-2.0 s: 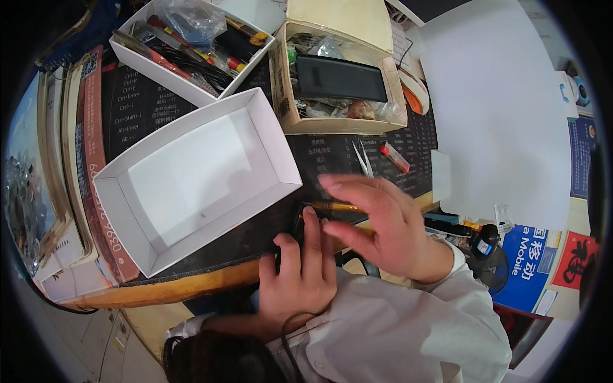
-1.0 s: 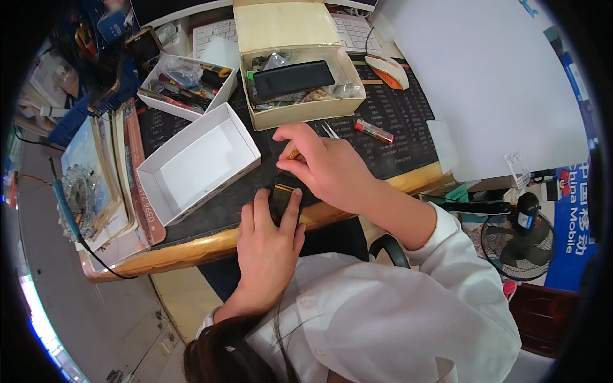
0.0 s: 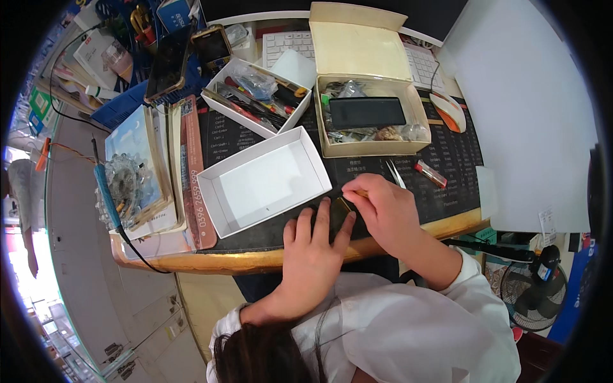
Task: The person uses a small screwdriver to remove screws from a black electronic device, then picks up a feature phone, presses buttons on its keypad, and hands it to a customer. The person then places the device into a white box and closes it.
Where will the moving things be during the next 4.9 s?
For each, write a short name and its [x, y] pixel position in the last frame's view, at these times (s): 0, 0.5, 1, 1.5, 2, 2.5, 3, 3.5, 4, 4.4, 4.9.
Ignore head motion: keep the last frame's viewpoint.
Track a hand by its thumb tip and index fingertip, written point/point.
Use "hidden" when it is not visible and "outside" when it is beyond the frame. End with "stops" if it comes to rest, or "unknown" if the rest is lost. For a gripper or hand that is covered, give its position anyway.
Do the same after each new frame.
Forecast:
gold precision screwdriver: [325, 187] [303, 185] [278, 185] [338, 191] [376, 227] [400, 251] [396, 262] [410, 222] [385, 225] [379, 229] [373, 231]
black feature phone: [338, 214] [336, 218] [333, 222] [329, 227] [329, 227] [329, 227] [329, 227] [324, 219] stops
tiny screw: [267, 209] [267, 209] [260, 206] [273, 223] [301, 248] [317, 267] [324, 274] [355, 238] hidden hidden hidden
left hand: [333, 241]/[349, 213] [346, 247]/[349, 222] [331, 268]/[343, 247] [251, 224]/[283, 217] [279, 237]/[294, 250] [296, 251]/[299, 275] [301, 259]/[307, 280] [301, 242]/[299, 225] [312, 242]/[302, 218] stops
right hand: [347, 198]/[354, 187] [300, 203]/[293, 176] [273, 199]/[267, 178] [334, 191]/[342, 156] [369, 224]/[382, 191] [383, 250]/[405, 217] [379, 261]/[393, 232] [409, 216]/[418, 197] [374, 225]/[380, 210] [361, 230]/[368, 215] [355, 232]/[360, 218]

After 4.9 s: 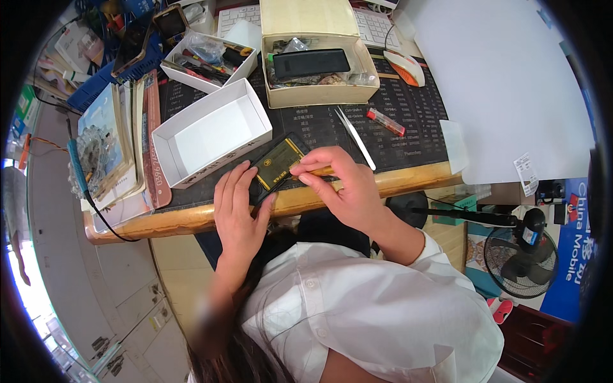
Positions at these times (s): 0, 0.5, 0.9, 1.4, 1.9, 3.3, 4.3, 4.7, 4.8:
gold precision screwdriver: [320, 171] [303, 176] hidden hidden hidden [270, 186] [285, 172] [332, 180] [370, 145]
black feature phone: [274, 169] [274, 168] [261, 180] [258, 186] [258, 184] [270, 162] [261, 181] [270, 168] [271, 166]
right hand: [303, 177]/[305, 160] [294, 183]/[291, 172] [285, 180]/[282, 171] [272, 189]/[257, 167] [277, 186]/[248, 160] [279, 195]/[261, 174] [269, 183]/[280, 166] [303, 179]/[311, 168] [343, 157]/[349, 148]

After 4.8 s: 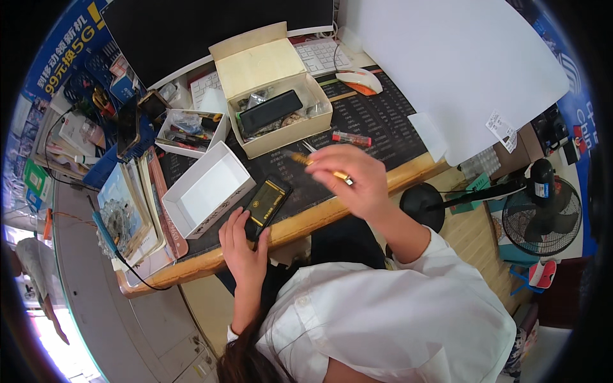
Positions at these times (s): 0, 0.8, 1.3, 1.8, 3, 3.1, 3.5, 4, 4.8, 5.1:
gold precision screwdriver: [321, 167] [321, 162] [196, 124] hidden [197, 131] stops
black phone back cover: [270, 111] [270, 111] [270, 111] [270, 111] [270, 111] [270, 111] [270, 111] [268, 111] [257, 221] [260, 218]
silver tweezers: [310, 147] [301, 169] [185, 132] hidden hidden hidden hidden hidden hidden hidden
red lighter: [351, 139] [351, 139] [351, 139] [351, 139] [351, 139] [350, 136] [346, 127] [337, 137] stops
left hand: [265, 231]/[247, 213] [274, 229]/[253, 212] [275, 228]/[254, 209] [274, 230]/[254, 211] [261, 228]/[245, 213] [261, 229]/[245, 213] [264, 231]/[240, 211] [253, 239]/[232, 216] [266, 235]/[245, 207] [265, 231]/[249, 207]
right hand: [313, 183]/[315, 173] [335, 174]/[317, 157] [203, 124]/[193, 112] [144, 169]/[127, 185] unknown

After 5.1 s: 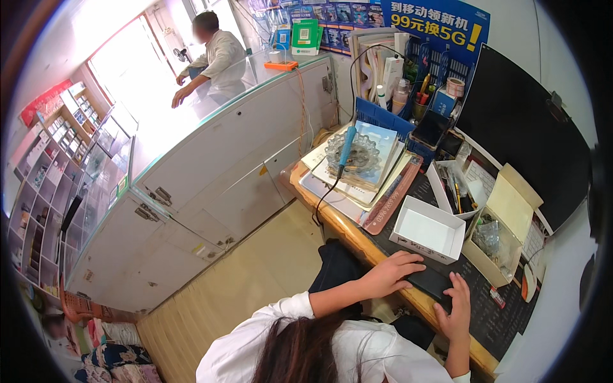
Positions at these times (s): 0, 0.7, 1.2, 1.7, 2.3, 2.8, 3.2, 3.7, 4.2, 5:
black feature phone: [428, 282] [433, 282] [428, 293] [420, 306] [416, 316] [417, 271] [396, 267] [391, 264] [386, 261] [383, 262]
black phone back cover: [429, 281] [433, 282] [429, 292] [420, 303] hidden hidden hidden hidden hidden hidden
left hand: [407, 286]/[425, 266] [416, 282]/[424, 270] [410, 285]/[417, 280] [409, 310]/[416, 303] [401, 313]/[411, 308] [406, 282]/[415, 266] [385, 266]/[393, 262] [382, 263]/[392, 250] [392, 277]/[392, 253] [389, 278]/[388, 251]
right hand: [438, 306]/[444, 294] [444, 294]/[445, 281] [445, 302]/[442, 292] [439, 306]/[434, 301] [435, 314]/[428, 310] [447, 288]/[436, 279] [411, 296]/[406, 285] [401, 294]/[394, 283] [389, 292]/[385, 281] [386, 292]/[382, 282]

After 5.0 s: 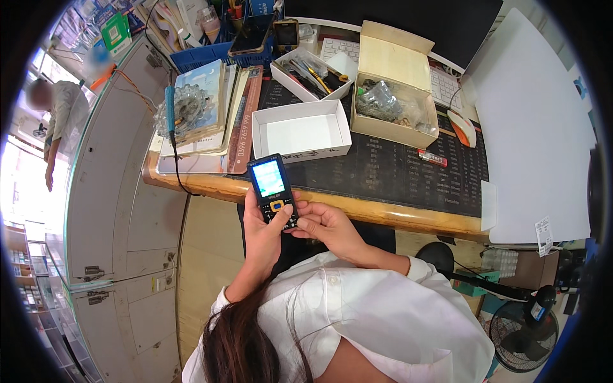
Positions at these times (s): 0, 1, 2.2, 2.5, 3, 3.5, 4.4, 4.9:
black feature phone: [274, 193] [236, 201] [89, 175] [89, 175] [86, 177] [81, 173] [73, 157] [74, 156]
left hand: [290, 206]/[272, 179] [262, 207]/[244, 184] [100, 180]/[90, 172] [101, 181]/[89, 173] [101, 185]/[86, 173] [84, 176]/[83, 166] [68, 158]/[75, 151] [68, 153]/[75, 145]
right hand: [299, 221]/[290, 211] [341, 193]/[333, 201] [349, 185]/[352, 192] [349, 186]/[353, 192] [350, 185]/[354, 192] [344, 189]/[351, 193] [338, 188]/[347, 195] [339, 190]/[348, 197]

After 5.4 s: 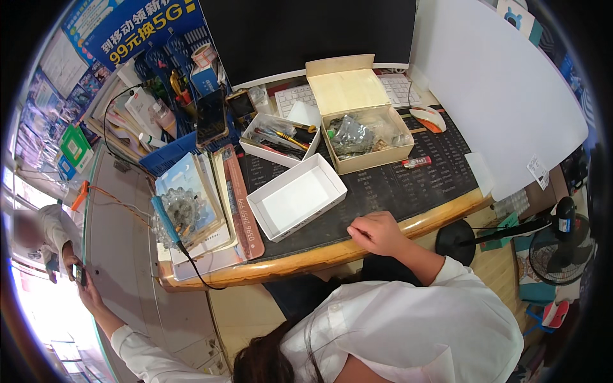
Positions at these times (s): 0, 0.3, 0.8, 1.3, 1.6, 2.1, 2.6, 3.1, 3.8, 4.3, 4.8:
black feature phone: [80, 275] [60, 279] hidden hidden hidden hidden hidden hidden hidden hidden hidden
red lighter: [417, 162] [417, 162] [409, 164] [425, 154] [430, 156] stops
empty white box lid: [297, 196] [297, 196] [296, 195] [308, 216] [306, 221] [287, 285] [306, 282] [308, 284] [306, 290] [306, 289] [324, 293]
white box of tools: [280, 140] [280, 140] [280, 140] [280, 140] [280, 140] [278, 141] [300, 204] [298, 209] [297, 213] [304, 215] [303, 217]
left hand: [75, 279]/[78, 271] [84, 284]/[81, 277] [280, 246]/[278, 222] [284, 253]/[284, 248] [284, 253]/[280, 254] [269, 314]/[266, 316] [283, 311]/[281, 314] [285, 311]/[282, 314] [280, 317]/[277, 319] [280, 316]/[276, 319] [301, 295]/[288, 299]
right hand: [350, 230]/[360, 233] [347, 230]/[357, 232] [407, 172]/[408, 161] [426, 156]/[426, 146] [350, 158]/[346, 142] [288, 157]/[272, 111] [319, 212]/[295, 182] [310, 206]/[312, 196] [312, 214]/[315, 209] [316, 212]/[317, 209] [300, 223]/[304, 221]

